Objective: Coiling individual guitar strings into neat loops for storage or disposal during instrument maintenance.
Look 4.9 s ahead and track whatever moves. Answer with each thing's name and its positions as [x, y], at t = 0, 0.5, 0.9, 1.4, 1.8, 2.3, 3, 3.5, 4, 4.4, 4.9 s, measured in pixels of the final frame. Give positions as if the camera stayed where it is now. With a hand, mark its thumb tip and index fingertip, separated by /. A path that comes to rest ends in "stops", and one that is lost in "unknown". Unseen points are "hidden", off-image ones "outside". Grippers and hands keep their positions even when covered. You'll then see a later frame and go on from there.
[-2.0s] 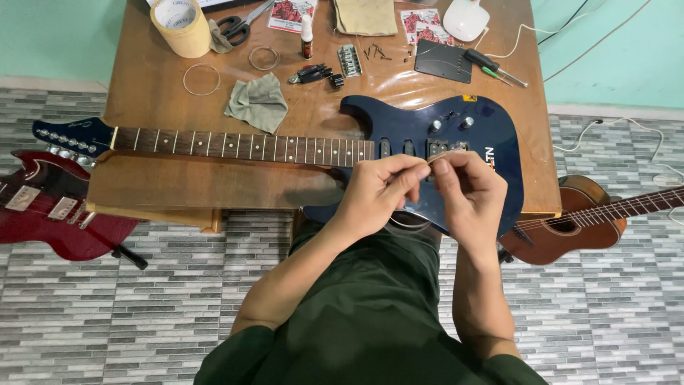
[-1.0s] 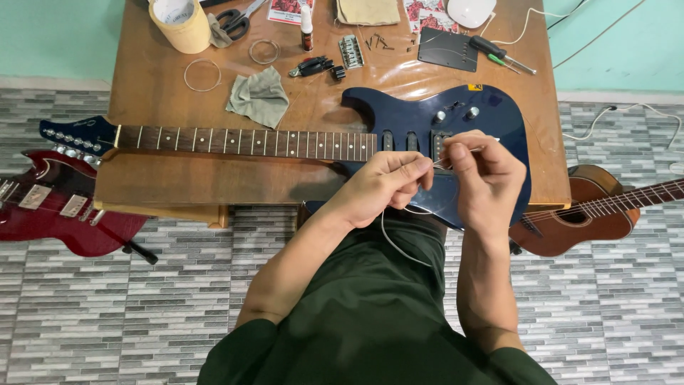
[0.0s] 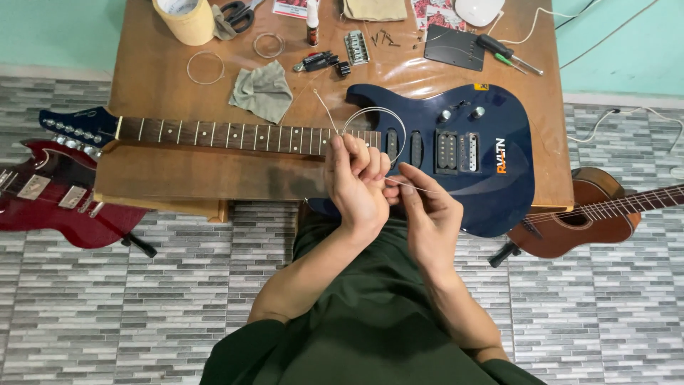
silver guitar string: [374, 141] [396, 151] [404, 174] [413, 183] [416, 198] [414, 182] [416, 187] [414, 193] [416, 191] [417, 193] [403, 189]
left hand: [334, 137]/[354, 156] [354, 152]/[364, 183] [357, 125]/[402, 163] [403, 163]/[405, 114] [384, 168]/[420, 173] [424, 190]/[333, 113] [393, 203]/[401, 199] [397, 190]/[405, 187] [402, 187]/[404, 182] [402, 202]/[400, 198] [399, 162]/[392, 175]
right hand: [405, 186]/[402, 168] [411, 171]/[413, 158] [426, 164]/[424, 161] [434, 172]/[426, 169] [438, 175]/[430, 176] [447, 168]/[438, 166] [435, 167]/[425, 166] [433, 166]/[432, 189] [436, 169]/[452, 194] [427, 170]/[441, 198] [416, 173]/[425, 205]

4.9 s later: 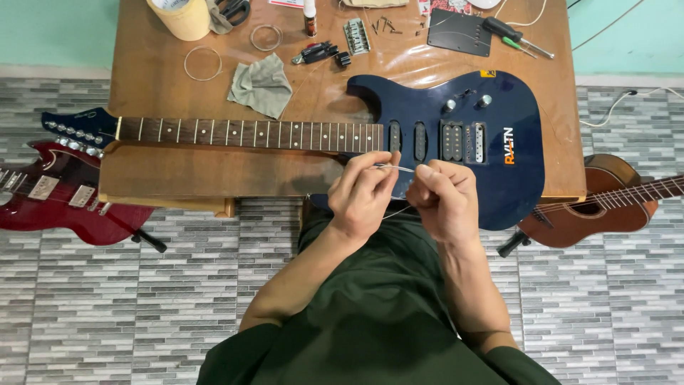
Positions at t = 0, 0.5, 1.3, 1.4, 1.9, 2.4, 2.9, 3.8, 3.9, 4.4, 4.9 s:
silver guitar string: [404, 184] [408, 186] [412, 193] [407, 186] [407, 178] [405, 184] [413, 188] [400, 174] [398, 176] [398, 176] [425, 185]
left hand: [400, 155]/[393, 169] [396, 176]/[396, 169] [400, 204]/[401, 198] [399, 189]/[395, 186] [399, 167]/[378, 194] [389, 164]/[391, 161] [392, 178]/[395, 181] [399, 172]/[393, 169] [395, 172]/[391, 171] [393, 171]/[391, 169] [392, 170]/[402, 157]
right hand: [418, 167]/[428, 200] [426, 162]/[427, 186] [409, 181]/[407, 179] [407, 178]/[406, 177] [404, 166]/[405, 167] [416, 169]/[412, 182] [413, 175]/[414, 177] [399, 162]/[399, 160] [395, 166]/[395, 163] [400, 163]/[398, 163] [427, 166]/[427, 169]

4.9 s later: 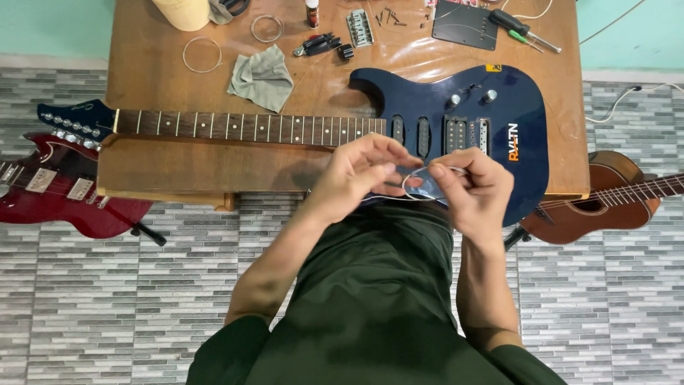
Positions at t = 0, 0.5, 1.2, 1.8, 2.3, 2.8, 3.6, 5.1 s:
silver guitar string: [430, 183] [425, 191] [422, 206] [423, 192] [428, 182] [420, 195] [412, 193] [415, 187]
left hand: [396, 167]/[406, 154] [408, 187]/[412, 172] [406, 208]/[421, 195] [405, 177]/[406, 173] [370, 167]/[375, 165] [414, 198]/[415, 193] [407, 184]/[409, 182] [403, 191]/[408, 174]
right hand: [432, 163]/[432, 166] [424, 163]/[422, 171] [414, 203]/[415, 202] [419, 180]/[417, 178] [433, 157]/[432, 168] [420, 183]/[423, 194] [413, 184]/[413, 185] [407, 180]/[412, 179]

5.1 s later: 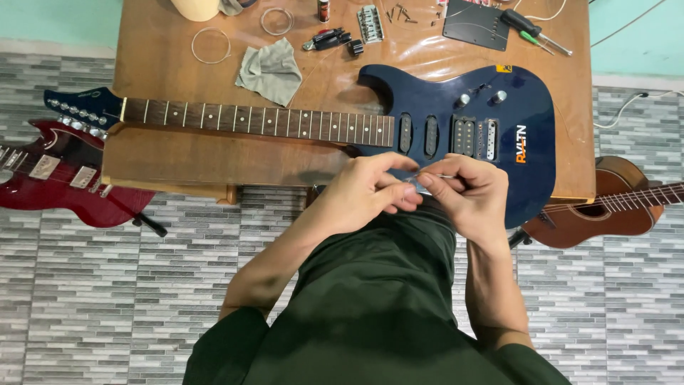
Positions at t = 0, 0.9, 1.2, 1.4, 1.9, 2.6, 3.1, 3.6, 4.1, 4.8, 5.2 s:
silver guitar string: [423, 185] [421, 183] [418, 181] [414, 179] [410, 177] [417, 180] [421, 173] [426, 170] [427, 174] [433, 164] [426, 171]
left hand: [412, 189]/[417, 171] [413, 204]/[404, 141] [419, 172]/[419, 174] [412, 169]/[416, 168] [404, 164]/[410, 159] [407, 166]/[415, 177] [397, 147]/[422, 141] [406, 153]/[419, 135] [415, 145]/[416, 130] [418, 157]/[408, 145] [411, 153]/[420, 144]
right hand: [416, 178]/[421, 177] [438, 163]/[435, 170] [424, 170]/[422, 175] [426, 169]/[422, 168] [421, 165]/[418, 160] [423, 169]/[415, 170] [445, 152]/[430, 162] [446, 155]/[430, 165] [444, 157]/[428, 167] [462, 145]/[441, 158] [437, 159]/[423, 174]

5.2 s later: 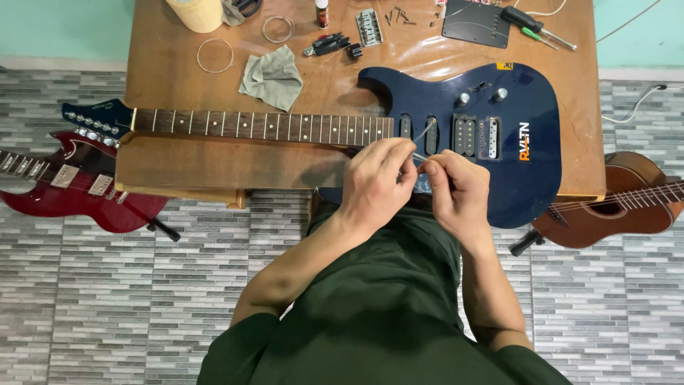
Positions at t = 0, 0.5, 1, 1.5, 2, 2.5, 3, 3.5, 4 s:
silver guitar string: [421, 171] [414, 184] [418, 183] [418, 174] [415, 174] [415, 180] [417, 186] [409, 185] [409, 165]
left hand: [407, 153]/[415, 145] [396, 180]/[410, 187] [401, 169]/[409, 176] [411, 154]/[422, 146] [410, 152]/[417, 150] [408, 159]/[420, 152] [415, 161]/[412, 178] [413, 164]/[416, 176] [405, 149]/[403, 123]
right hand: [432, 159]/[418, 174] [427, 155]/[424, 161] [432, 157]/[416, 183] [440, 154]/[429, 175] [436, 149]/[452, 130] [428, 167]/[422, 163] [442, 151]/[424, 175] [426, 143]/[420, 177] [429, 147]/[423, 147]

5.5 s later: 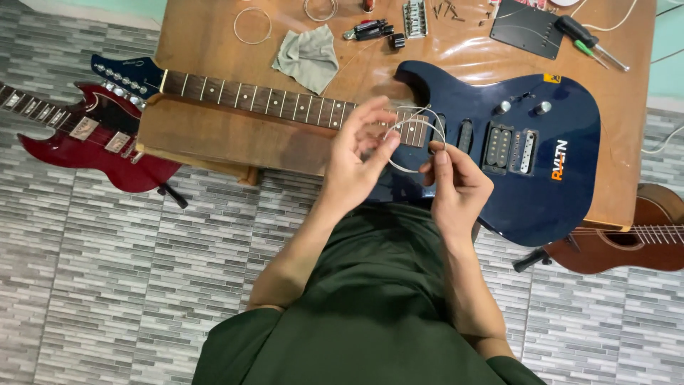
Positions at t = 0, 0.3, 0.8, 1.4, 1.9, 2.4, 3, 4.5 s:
silver guitar string: [414, 142] [409, 149] [423, 162] [429, 186] [420, 185] [422, 173] [407, 193] [418, 160]
left hand: [397, 139]/[383, 98] [415, 136]/[411, 104] [422, 139]/[417, 146] [412, 152]/[431, 169] [418, 176]/[427, 170] [372, 122]/[384, 93] [411, 156]/[417, 179] [407, 154]/[409, 105]
right hand: [440, 151]/[431, 144] [436, 159]/[424, 152] [443, 157]/[436, 148] [450, 161]/[438, 159] [437, 171]/[429, 171] [452, 157]/[441, 155] [426, 176]/[418, 178] [443, 154]/[425, 153]

